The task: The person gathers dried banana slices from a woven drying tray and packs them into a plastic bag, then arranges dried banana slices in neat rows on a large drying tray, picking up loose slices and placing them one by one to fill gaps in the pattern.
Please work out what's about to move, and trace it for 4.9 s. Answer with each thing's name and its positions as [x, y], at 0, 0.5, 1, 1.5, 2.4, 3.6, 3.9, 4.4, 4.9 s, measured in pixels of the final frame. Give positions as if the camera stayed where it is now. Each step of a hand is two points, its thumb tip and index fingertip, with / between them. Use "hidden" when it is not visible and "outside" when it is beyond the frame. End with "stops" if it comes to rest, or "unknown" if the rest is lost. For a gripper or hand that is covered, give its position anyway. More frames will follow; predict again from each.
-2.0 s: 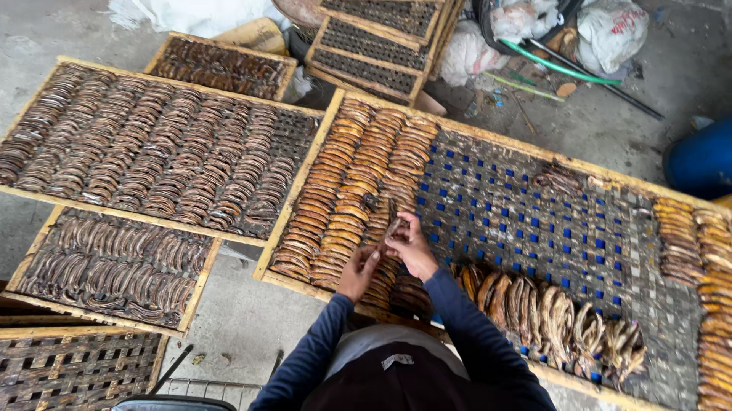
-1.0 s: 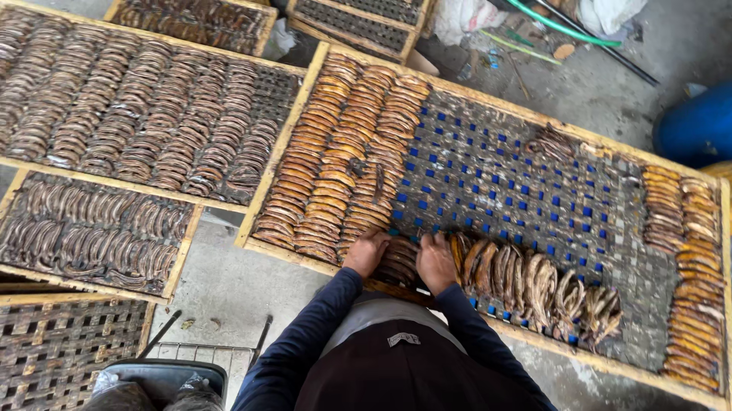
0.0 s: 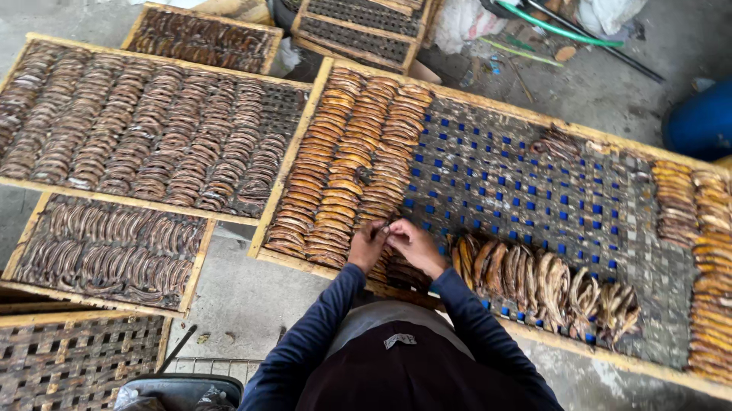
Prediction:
thin brown banana slice: [384, 231] [414, 234] [414, 241] stops
small dark banana scrap: [363, 175] [363, 175] [363, 175] [363, 180] [406, 270] outside hidden hidden hidden
left hand: [390, 224]/[391, 222] [410, 228]/[406, 215] [365, 191]/[357, 180] [362, 178]/[358, 170] [399, 278]/[403, 262] outside outside [292, 279]/[290, 270] [456, 255]/[441, 251]
right hand: [386, 234]/[387, 224] [417, 238]/[420, 227] [424, 246]/[424, 241] [430, 260]/[431, 254] [411, 273]/[409, 260] [392, 266]/[387, 260] [390, 272]/[384, 266] [456, 285]/[453, 277] [509, 307]/[510, 297]

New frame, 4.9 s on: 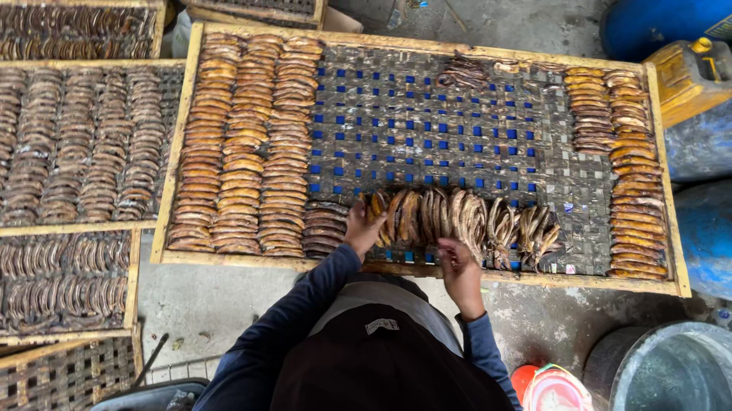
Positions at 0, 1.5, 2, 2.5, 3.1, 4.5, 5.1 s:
bunch of golden dried banana slices: [392, 217] [401, 213] [408, 216] [403, 223] [401, 223] [446, 157] [452, 149]
left hand: [386, 210]/[374, 209] [394, 195]/[387, 193] [406, 184]/[406, 196] [402, 183]/[418, 194] [397, 189]/[412, 201] [404, 160]/[405, 156] [396, 191]/[389, 154]
right hand: [441, 252]/[441, 241] [389, 209]/[425, 184] [402, 201]/[446, 184] [403, 201]/[430, 185] [400, 204]/[423, 190] [460, 160]/[472, 149] [402, 165]/[403, 158]

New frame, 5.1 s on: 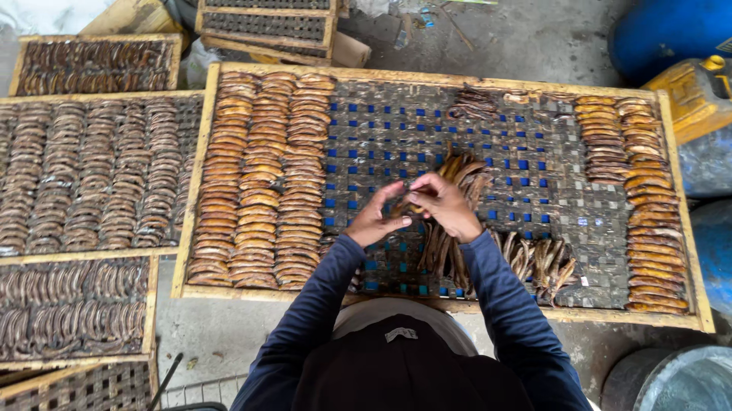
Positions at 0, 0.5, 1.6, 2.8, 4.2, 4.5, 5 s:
orange-brown banana slice: [409, 203] [342, 217] [357, 235] stops
left hand: [408, 221]/[400, 185] [351, 224]/[349, 214] [340, 232]/[334, 215] [337, 226]/[335, 223] [352, 201]/[349, 215] [343, 213]/[343, 203] [338, 222]/[338, 218]
right hand: [413, 196]/[414, 189] [349, 228]/[353, 217] [379, 239]/[384, 233] [404, 207]/[406, 205] [360, 196]/[358, 191] [374, 204]/[373, 200] [379, 229]/[381, 225]

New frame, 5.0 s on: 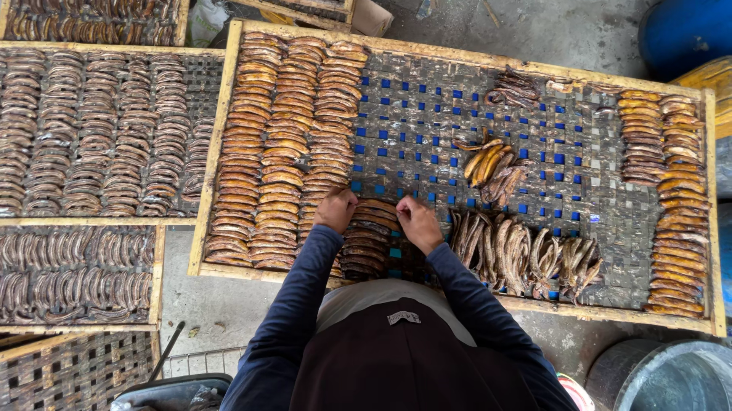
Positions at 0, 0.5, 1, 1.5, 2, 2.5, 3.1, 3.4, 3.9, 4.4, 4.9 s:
tan banana slice: hidden [482, 144] [426, 155] [370, 188] [373, 196] stops
golden banana slice: hidden hidden hidden hidden hidden hidden [487, 149] [425, 159] [373, 187] stops
left hand: [356, 202]/[355, 198] [348, 214]/[346, 208] [353, 203]/[351, 198] [361, 180]/[364, 174] [361, 191]/[357, 187] [349, 196]/[347, 191] [353, 204]/[353, 198] [375, 189]/[373, 177] [363, 182]/[360, 173] [352, 185]/[352, 180] [352, 198]/[351, 193]
right hand: [397, 212]/[400, 208] [471, 151]/[475, 137] [427, 151]/[424, 149] [383, 189]/[375, 182] [386, 197]/[388, 191] [477, 156]/[476, 154] [479, 143]/[483, 135] [427, 157]/[424, 152] [386, 185]/[389, 179] [413, 179]/[415, 177] [498, 147]/[505, 142]

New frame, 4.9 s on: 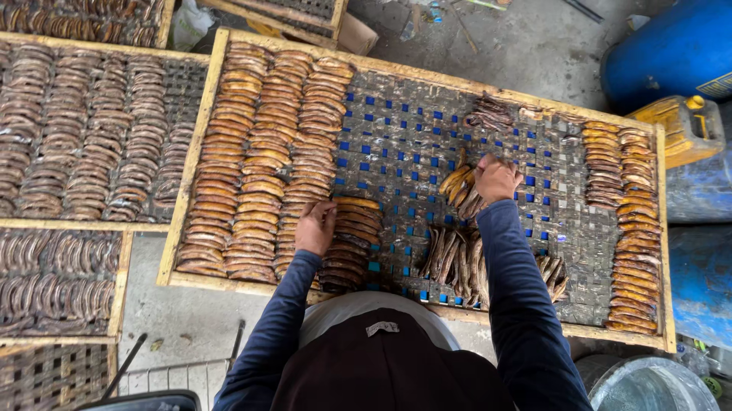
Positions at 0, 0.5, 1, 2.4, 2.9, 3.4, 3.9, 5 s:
golden banana slice: [480, 171] [378, 180] [355, 194] stops
golden banana slice: hidden hidden hidden [361, 172] [357, 187] stops
golden banana slice: hidden hidden hidden hidden hidden hidden [466, 170] [356, 178]
left hand: [333, 211]/[332, 205] [363, 189]/[365, 179] [340, 186]/[341, 181] [353, 181]/[348, 165] [341, 182]/[342, 177] [331, 196]/[330, 191] [337, 208]/[337, 202] [340, 176]/[342, 173]
right hand: [475, 168]/[481, 163] [396, 167]/[396, 161] [369, 193]/[373, 187] [374, 166]/[370, 160] [369, 186]/[371, 179] [446, 172]/[440, 164] [465, 175]/[468, 173] [369, 182]/[368, 180]

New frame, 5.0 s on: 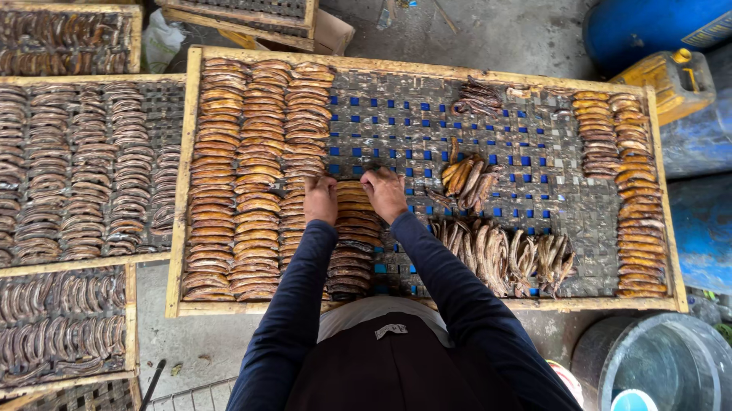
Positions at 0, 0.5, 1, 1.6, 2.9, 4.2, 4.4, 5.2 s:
short dark banana slice: [439, 199] [439, 197] [380, 254] [373, 288] hidden hidden hidden hidden
greyish-brown banana slice: hidden hidden hidden hidden [475, 162] [346, 164] [348, 170] [356, 179]
left hand: [333, 180]/[334, 177] [335, 202]/[333, 198] [372, 253]/[372, 245] [369, 276]/[371, 269] [367, 267]/[367, 262] [344, 173]/[342, 164] [341, 170]/[336, 157] [341, 177]/[334, 166]
right hand: [362, 182]/[362, 180] [434, 202]/[437, 188] [392, 265]/[388, 254] [384, 297]/[382, 289] [463, 166]/[479, 157] [352, 168]/[351, 155] [355, 170]/[355, 160] [374, 168]/[372, 162]

